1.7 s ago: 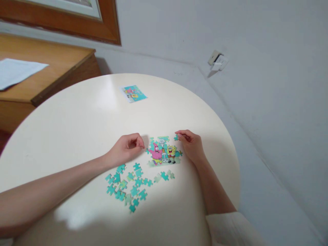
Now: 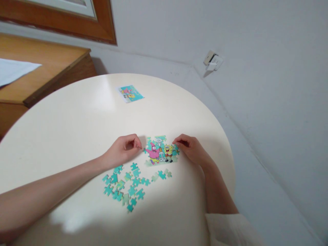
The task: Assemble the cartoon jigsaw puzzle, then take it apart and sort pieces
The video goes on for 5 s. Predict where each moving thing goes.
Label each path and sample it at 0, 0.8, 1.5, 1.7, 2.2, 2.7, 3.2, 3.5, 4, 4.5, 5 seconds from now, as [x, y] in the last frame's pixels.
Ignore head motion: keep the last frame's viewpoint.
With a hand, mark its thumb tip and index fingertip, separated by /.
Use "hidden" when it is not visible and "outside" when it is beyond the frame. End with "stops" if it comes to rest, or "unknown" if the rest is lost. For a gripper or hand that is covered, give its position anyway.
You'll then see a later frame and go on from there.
teal jigsaw piece: [146, 181] [146, 181] [146, 181] [146, 181] [146, 181] [146, 181] [146, 181] [146, 181] [143, 180] [181, 128] [179, 129]
left hand: [142, 148]/[138, 150] [142, 148]/[139, 150] [142, 149]/[139, 151] [142, 149]/[139, 150] [141, 148]/[140, 149] [137, 139]/[136, 139] stops
right hand: [176, 143]/[173, 145] [174, 143]/[171, 145] [175, 143]/[173, 143] [176, 145]/[173, 142] [174, 144]/[172, 142] [172, 141]/[171, 142] [146, 189]/[144, 180] [146, 184]/[145, 182] [143, 183]/[143, 182] [178, 128]/[180, 127] [177, 131]/[178, 126]

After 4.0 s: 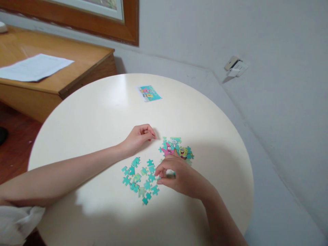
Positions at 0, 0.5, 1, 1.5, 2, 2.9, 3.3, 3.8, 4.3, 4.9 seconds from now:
teal jigsaw piece: [158, 177] [198, 132] [195, 133] [193, 135] [191, 135] [189, 140] [186, 141] [181, 141] stops
right hand: [157, 180]/[158, 179] [195, 131]/[196, 130] [193, 134]/[194, 130] [193, 134]/[192, 133] [192, 135]/[192, 131] [189, 137]/[186, 136] [187, 140]/[183, 139] [185, 142]/[181, 142] stops

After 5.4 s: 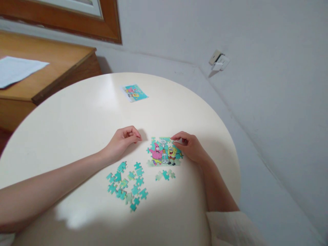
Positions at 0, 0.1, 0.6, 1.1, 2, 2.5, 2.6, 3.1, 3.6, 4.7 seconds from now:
right hand: [174, 142]/[171, 141] [174, 142]/[171, 141] [176, 140]/[173, 139] [176, 140]/[173, 139] [175, 140]/[174, 139] [175, 141]/[174, 139] [175, 141]/[174, 140] [152, 154]/[148, 156] [124, 199]/[122, 197] [128, 185]/[126, 182]

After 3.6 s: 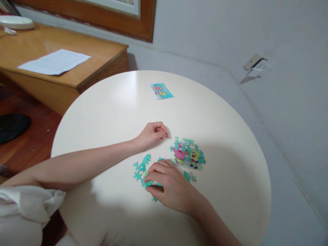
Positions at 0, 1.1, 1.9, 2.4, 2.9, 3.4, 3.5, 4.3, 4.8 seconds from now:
light green jigsaw piece: [146, 176] [146, 176] [149, 180] [183, 140] [183, 137] [181, 139] stops
left hand: [166, 135]/[167, 135] [167, 136]/[167, 135] [167, 136]/[166, 136] [170, 134]/[169, 134] [176, 162]/[187, 160] stops
right hand: [146, 188]/[144, 186] [149, 176]/[148, 173] [149, 179]/[151, 183] [184, 142]/[182, 141] [185, 135]/[183, 135] [183, 138]/[179, 138] stops

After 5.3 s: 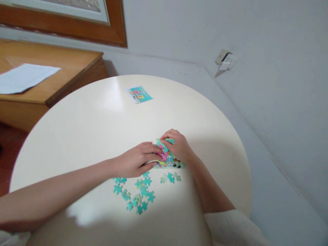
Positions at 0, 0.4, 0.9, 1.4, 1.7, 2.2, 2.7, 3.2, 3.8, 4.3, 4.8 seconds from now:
left hand: [158, 164]/[166, 162] [155, 152]/[162, 153] [152, 140]/[153, 147] [152, 139]/[150, 146] [152, 139]/[150, 146] [151, 138]/[150, 145] [153, 141]/[152, 147] [139, 185]/[152, 175] [140, 175]/[149, 171] [140, 188]/[156, 172] [141, 186]/[156, 173]
right hand: [163, 140]/[161, 142] [180, 128]/[178, 128] [188, 128]/[187, 127] [186, 133]/[185, 133] [183, 140]/[179, 139] [183, 151]/[176, 147] [182, 176]/[177, 172] [180, 176]/[175, 169] [181, 177]/[176, 168] [180, 176]/[177, 168] [181, 176]/[179, 174]

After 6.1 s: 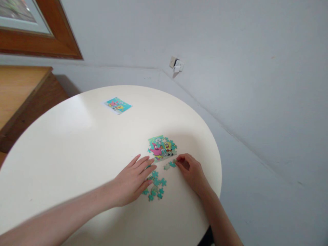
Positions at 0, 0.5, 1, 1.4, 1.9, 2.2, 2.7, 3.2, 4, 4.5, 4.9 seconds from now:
pale green jigsaw piece: [175, 161] [182, 157] [183, 154] [183, 153] [180, 151] [176, 153] [175, 153] [174, 154] [174, 153] hidden hidden
left hand: [151, 180]/[157, 168] [149, 181]/[156, 172] [148, 185]/[155, 173] [148, 185]/[155, 174] [148, 185]/[155, 174] [148, 185]/[155, 174] [148, 186]/[155, 174] [147, 186]/[155, 174] [146, 185]/[155, 175] [143, 171]/[148, 170] [144, 173]/[150, 172]
right hand: [177, 161]/[177, 161] [183, 156]/[181, 153] [184, 154]/[184, 155] [184, 154]/[185, 154] [182, 153]/[181, 153] [178, 152]/[177, 153] [177, 153]/[176, 154] [177, 154]/[176, 157] [180, 156]/[174, 155] [173, 164]/[166, 166] [176, 160]/[170, 164]

